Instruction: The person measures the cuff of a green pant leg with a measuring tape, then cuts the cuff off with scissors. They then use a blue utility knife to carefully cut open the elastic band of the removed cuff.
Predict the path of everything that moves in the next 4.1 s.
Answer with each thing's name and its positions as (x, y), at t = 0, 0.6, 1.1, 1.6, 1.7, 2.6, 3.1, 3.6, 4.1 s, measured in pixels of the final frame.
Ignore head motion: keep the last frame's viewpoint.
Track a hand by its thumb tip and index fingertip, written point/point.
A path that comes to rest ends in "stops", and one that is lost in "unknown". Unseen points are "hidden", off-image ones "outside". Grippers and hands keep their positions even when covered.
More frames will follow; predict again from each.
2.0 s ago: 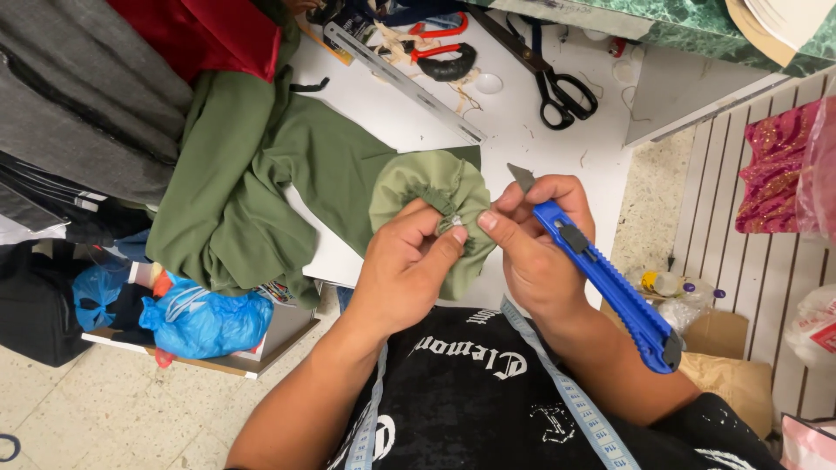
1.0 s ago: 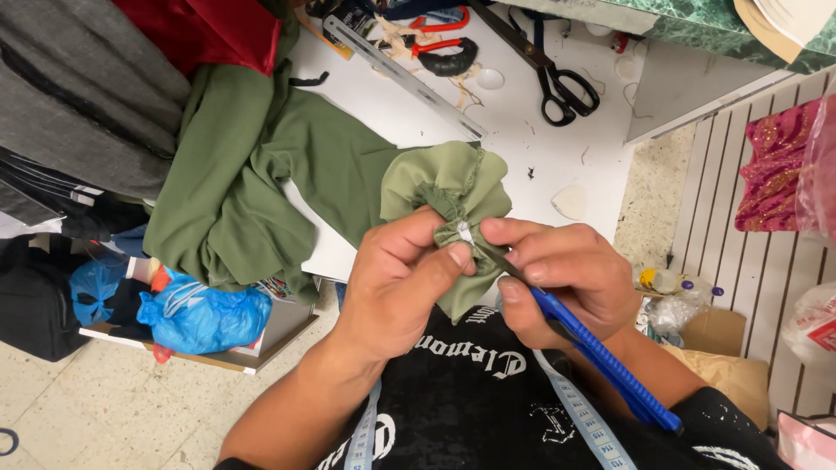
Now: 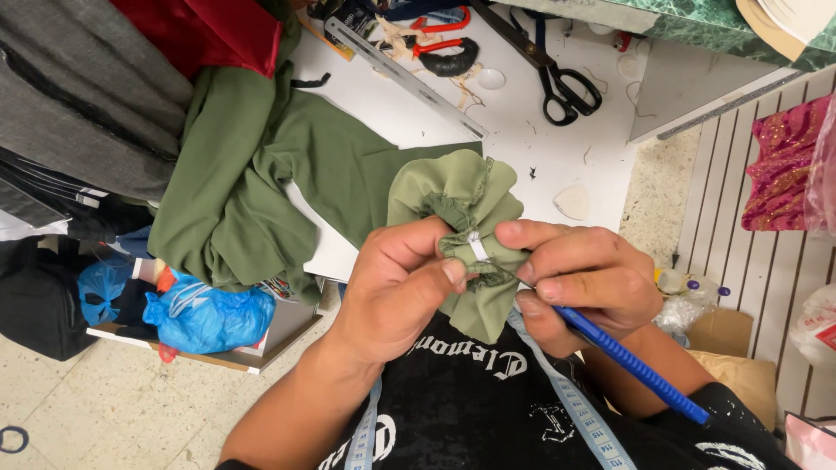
green elastic fabric cuff: (466, 230) (468, 222) (460, 206) (456, 204) (465, 201) (485, 216) (484, 219) (497, 228) (492, 231)
blue utility knife: (617, 351) (647, 321) (611, 279) (583, 308) (586, 291) (605, 365) (606, 361) (629, 360) (633, 351)
left hand: (461, 268)/(453, 287) (461, 260)/(441, 280) (487, 241)/(462, 266) (451, 237)/(437, 260) (458, 230)/(446, 257) (485, 241)/(486, 264) (486, 250)/(461, 279) (484, 260)/(475, 276) (483, 258)/(482, 276)
right hand: (532, 298)/(550, 290) (584, 284)/(568, 271) (487, 219)/(525, 207) (480, 224)/(530, 217) (487, 214)/(540, 199) (528, 287)/(556, 276) (530, 284)/(547, 281) (553, 303)/(572, 291) (540, 288)/(562, 282)

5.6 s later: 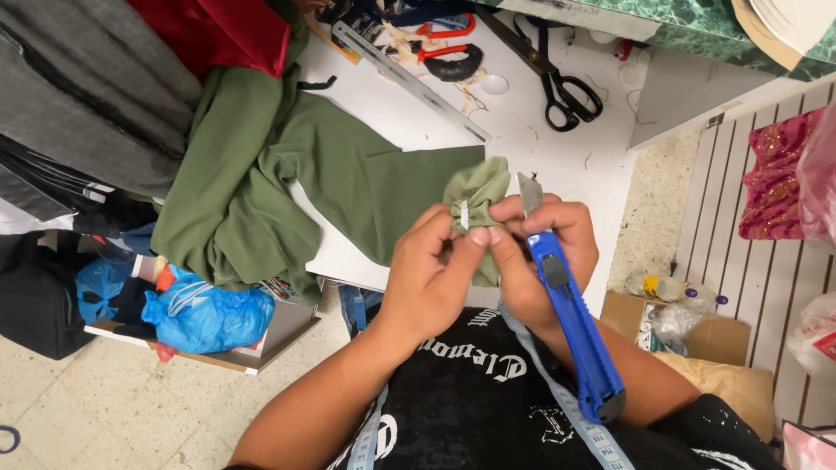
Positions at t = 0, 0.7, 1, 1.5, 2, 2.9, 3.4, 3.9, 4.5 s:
green elastic fabric cuff: (475, 206) (461, 200) (458, 204) (450, 204) (453, 191) (490, 221) (483, 218) (498, 233) (486, 220)
blue utility knife: (570, 311) (562, 292) (562, 306) (545, 308) (555, 290) (608, 359) (606, 358) (641, 361) (610, 361)
left hand: (480, 233)/(463, 260) (453, 232)/(449, 260) (457, 233)/(459, 257) (449, 229)/(436, 258) (449, 229)/(435, 247) (486, 249)/(482, 274) (482, 260)/(479, 280) (476, 270)/(467, 291) (470, 268)/(460, 293)
right hand: (491, 223)/(531, 229) (474, 229)/(518, 210) (483, 228)/(526, 223) (472, 235)/(516, 228) (481, 217)/(526, 208) (539, 289)/(568, 268) (524, 288)/(545, 279) (576, 322)/(591, 309) (536, 300)/(550, 296)

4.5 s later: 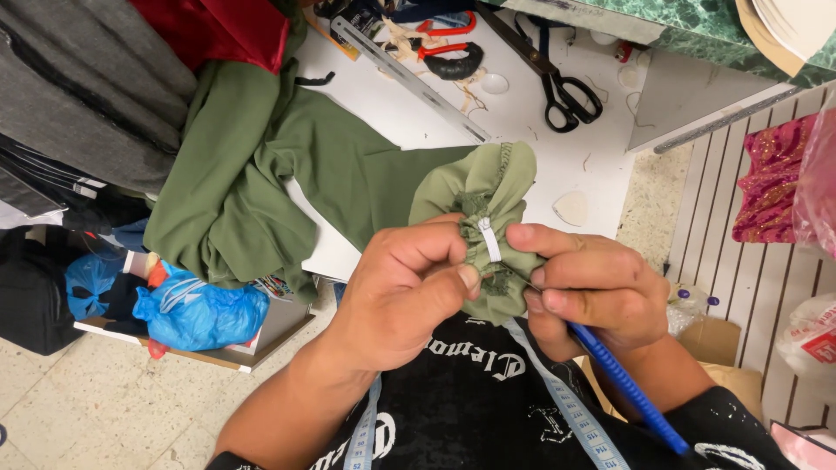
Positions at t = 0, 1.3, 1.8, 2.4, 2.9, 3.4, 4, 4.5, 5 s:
green elastic fabric cuff: (490, 225) (479, 223) (476, 209) (492, 229) (495, 231) (496, 226) (478, 205) stops
blue utility knife: (614, 369) (609, 291) (614, 373) (608, 350) (623, 343) (649, 364) (611, 295) (604, 295) (598, 374)
left hand: (473, 273)/(463, 298) (468, 227)/(469, 252) (472, 236)/(454, 253) (479, 250)/(480, 262) (484, 252)/(486, 262) (476, 269)/(482, 278) (492, 251)/(473, 261) (469, 235)/(454, 262) (469, 226)/(452, 262)
right hand: (539, 306)/(554, 302) (489, 211)/(536, 205) (535, 285)/(520, 260) (532, 289)/(554, 280) (545, 294)/(562, 280) (552, 299)/(562, 294) (490, 229)/(533, 223) (491, 217)/(536, 201) (521, 287)/(498, 262)

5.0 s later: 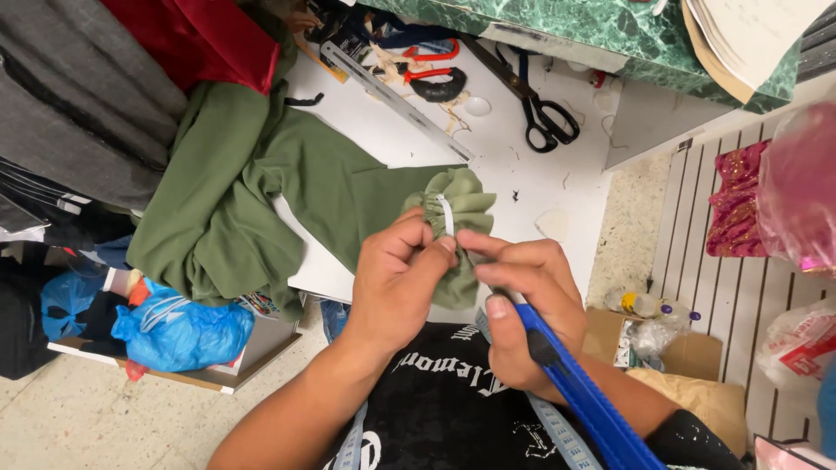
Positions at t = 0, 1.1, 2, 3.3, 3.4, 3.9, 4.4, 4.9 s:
green elastic fabric cuff: (457, 222) (487, 240) (490, 241) (466, 237) (456, 223) (460, 231) (474, 248) (480, 242)
blue utility knife: (575, 381) (601, 373) (625, 377) (628, 381) (586, 372) (566, 359) (586, 367) (615, 382)
left hand: (451, 240)/(435, 274) (467, 277)/(465, 301) (467, 283)/(459, 310) (453, 238)/(449, 262) (446, 240)/(434, 263) (450, 258)/(469, 252) (466, 274)/(454, 295) (460, 287)/(449, 310)
right hand: (501, 297)/(479, 274) (532, 314)/(545, 306) (546, 314)/(551, 312) (540, 341)/(508, 310) (506, 301)/(483, 285) (504, 295)/(526, 277) (516, 301)/(541, 295) (532, 323)/(534, 311)

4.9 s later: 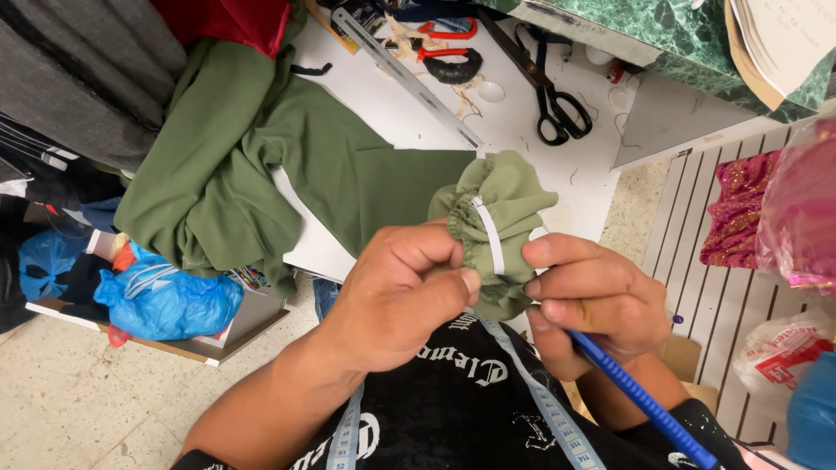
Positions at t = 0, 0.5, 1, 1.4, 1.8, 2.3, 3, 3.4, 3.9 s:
green elastic fabric cuff: (499, 232) (461, 208) (473, 222) (473, 232) (476, 222) (485, 241) (511, 262) (502, 254) (497, 255)
blue utility knife: (630, 386) (622, 297) (600, 303) (631, 366) (576, 360) (582, 364) (632, 384) (597, 380) (653, 340)
left hand: (475, 278)/(461, 300) (479, 260)/(462, 266) (471, 231)/(468, 259) (452, 232)/(436, 260) (461, 244)/(441, 269) (476, 262)/(463, 286) (478, 282)/(459, 304) (474, 279)/(451, 302) (471, 266)/(457, 292)
right hand: (546, 320)/(549, 308) (498, 242)/(538, 236) (492, 232)/(531, 234) (548, 285)/(568, 278) (511, 292)/(509, 274) (514, 294)/(540, 289) (576, 334)/(597, 325) (536, 308)/(557, 308) (624, 270)/(610, 248)

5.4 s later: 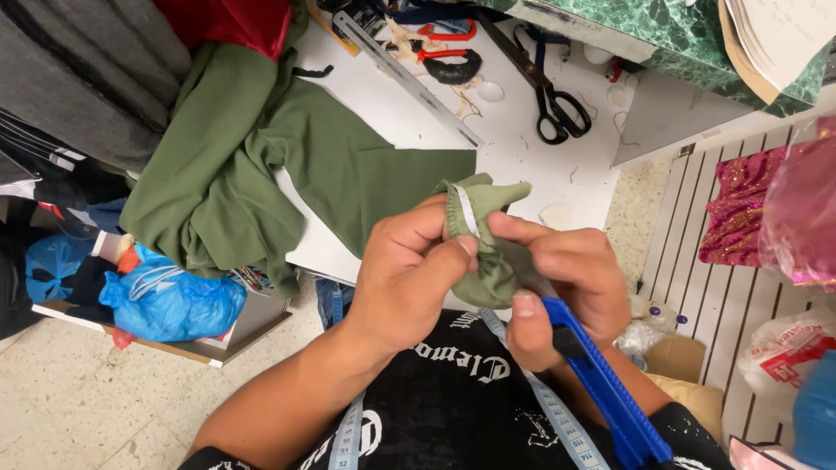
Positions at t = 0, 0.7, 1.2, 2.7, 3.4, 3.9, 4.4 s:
green elastic fabric cuff: (481, 235) (486, 241) (503, 250) (475, 227) (484, 231) (491, 240) (490, 236)
blue utility knife: (594, 369) (604, 370) (635, 343) (581, 271) (593, 371) (597, 377) (602, 380)
left hand: (467, 246)/(497, 239) (475, 261)/(448, 286) (474, 264)/(463, 285) (467, 236)/(484, 258) (474, 249)/(475, 277) (485, 270)/(484, 295) (482, 271)/(480, 299)
right hand: (531, 293)/(547, 260) (525, 294)/(537, 285) (614, 306)/(609, 278) (484, 196)/(528, 183) (526, 293)/(556, 281) (524, 313)/(556, 301) (529, 307)/(544, 296)

